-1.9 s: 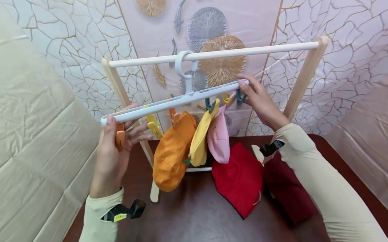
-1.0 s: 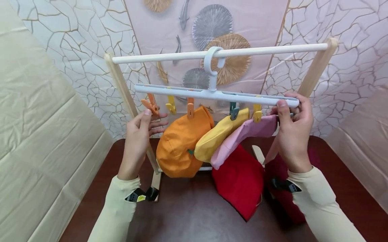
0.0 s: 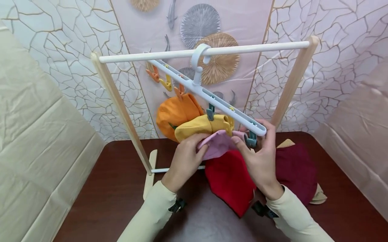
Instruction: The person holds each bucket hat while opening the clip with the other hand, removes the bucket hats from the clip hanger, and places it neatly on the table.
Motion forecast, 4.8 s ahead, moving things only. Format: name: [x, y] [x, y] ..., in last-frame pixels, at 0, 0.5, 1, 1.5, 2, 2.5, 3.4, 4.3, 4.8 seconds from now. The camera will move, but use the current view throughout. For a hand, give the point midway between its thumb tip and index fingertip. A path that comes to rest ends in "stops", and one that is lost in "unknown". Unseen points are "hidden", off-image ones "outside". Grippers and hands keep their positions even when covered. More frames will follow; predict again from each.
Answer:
pale blue clip hanger: [197, 89] [185, 92] [185, 92] [179, 93] [176, 92] [175, 92] [177, 92] [174, 93] [174, 93]
pink bucket hat: [218, 144] [212, 148] [208, 153] [208, 157] [212, 157] [211, 157] [208, 154] [218, 156] [233, 157]
left hand: [214, 141] [198, 138] [198, 145] [214, 128] [217, 134] [216, 135] [215, 123] [204, 169] [202, 171]
right hand: [246, 129] [235, 136] [225, 143] [224, 146] [224, 124] [212, 125] [223, 143] [238, 152] [265, 142]

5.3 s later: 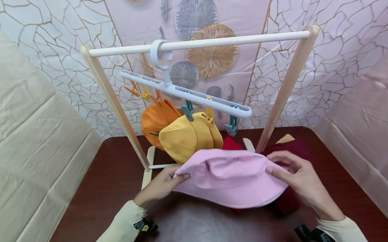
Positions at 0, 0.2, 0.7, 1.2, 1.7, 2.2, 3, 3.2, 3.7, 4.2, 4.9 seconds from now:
pink bucket hat: [230, 177] [232, 186] [227, 184] [205, 188] [189, 189] [180, 188] [183, 190] [182, 191] [177, 191] [181, 190] [180, 189]
left hand: [195, 177] [198, 182] [204, 185] [179, 176] [175, 157] [178, 148] [186, 162] [187, 161] [188, 159] [185, 169] [179, 123]
right hand: [269, 161] [257, 169] [247, 161] [230, 174] [210, 185] [197, 187] [203, 176] [200, 184] [193, 199] [212, 159] [247, 96]

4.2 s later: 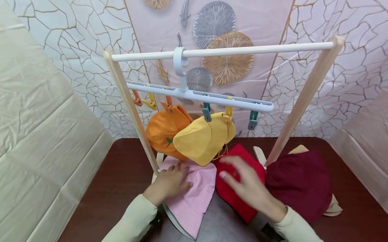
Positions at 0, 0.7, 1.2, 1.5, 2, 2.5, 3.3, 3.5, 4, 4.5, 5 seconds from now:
pale blue clip hanger: [184, 94] [185, 94] [196, 93] [199, 94] [211, 108] [216, 99] [212, 94] stops
pink bucket hat: [191, 195] [205, 198] stops
orange bucket hat: [164, 129] [164, 129] [164, 129] [164, 129] [164, 129] [164, 129] [164, 129] [164, 129] [164, 129] [164, 129] [233, 132]
yellow bucket hat: [204, 138] [204, 138] [204, 138] [204, 138] [204, 138] [204, 138] [204, 138] [204, 138] [193, 133] [197, 132] [196, 128]
left hand: [194, 174] [194, 129] [188, 100] [201, 102] [234, 142] [193, 132] [165, 99] [168, 106] [188, 130] [188, 125] [187, 121]
right hand: [224, 166] [265, 105] [278, 106] [273, 125] [260, 173] [248, 124] [266, 83] [274, 90] [282, 98] [262, 131] [242, 128]

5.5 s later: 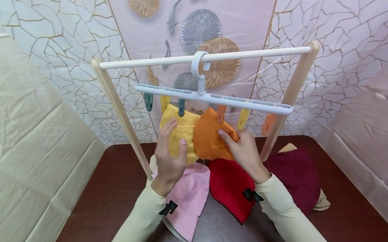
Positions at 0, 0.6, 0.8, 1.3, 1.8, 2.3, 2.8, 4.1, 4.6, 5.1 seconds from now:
orange bucket hat: [213, 136] [216, 147] [216, 147] [214, 156] [229, 147] [243, 160] [241, 176] [230, 149] [226, 154] [227, 157]
left hand: [185, 128] [229, 114] [229, 116] [226, 112] [225, 149] [220, 177] [212, 178] [210, 164] [206, 164] [224, 177]
right hand: [225, 134] [229, 142] [228, 141] [224, 146] [239, 145] [258, 147] [264, 155] [251, 129] [237, 151] [233, 165]

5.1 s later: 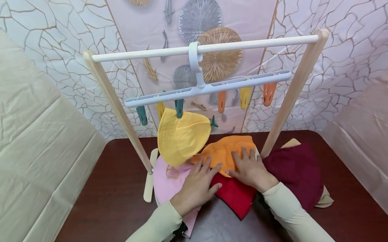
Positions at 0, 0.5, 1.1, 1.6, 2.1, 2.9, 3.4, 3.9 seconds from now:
pale blue clip hanger: [201, 89] [201, 89] [201, 89] [201, 89] [201, 89] [201, 89] [209, 94] [209, 93]
orange bucket hat: [227, 153] [223, 154] [221, 162] stops
yellow bucket hat: [182, 136] [182, 136] [182, 136] [183, 133] [185, 139] [197, 146] [192, 146] [191, 147]
left hand: [224, 173] [219, 180] [200, 163] [168, 133] [176, 137] [193, 115] [193, 106] [194, 107]
right hand: [234, 161] [232, 166] [219, 137] [193, 121] [191, 125] [195, 126] stops

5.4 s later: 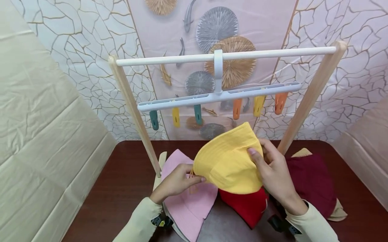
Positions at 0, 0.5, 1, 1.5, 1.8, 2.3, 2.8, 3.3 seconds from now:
yellow bucket hat: [230, 161] [226, 165] [217, 159] [199, 152] [193, 155] [195, 153] [193, 154] hidden
left hand: [208, 178] [198, 156] [183, 151] [182, 152] [177, 150] [178, 152] [192, 160] unknown
right hand: [250, 147] [258, 146] [249, 149] [231, 144] [223, 144] [222, 143] [215, 156] unknown

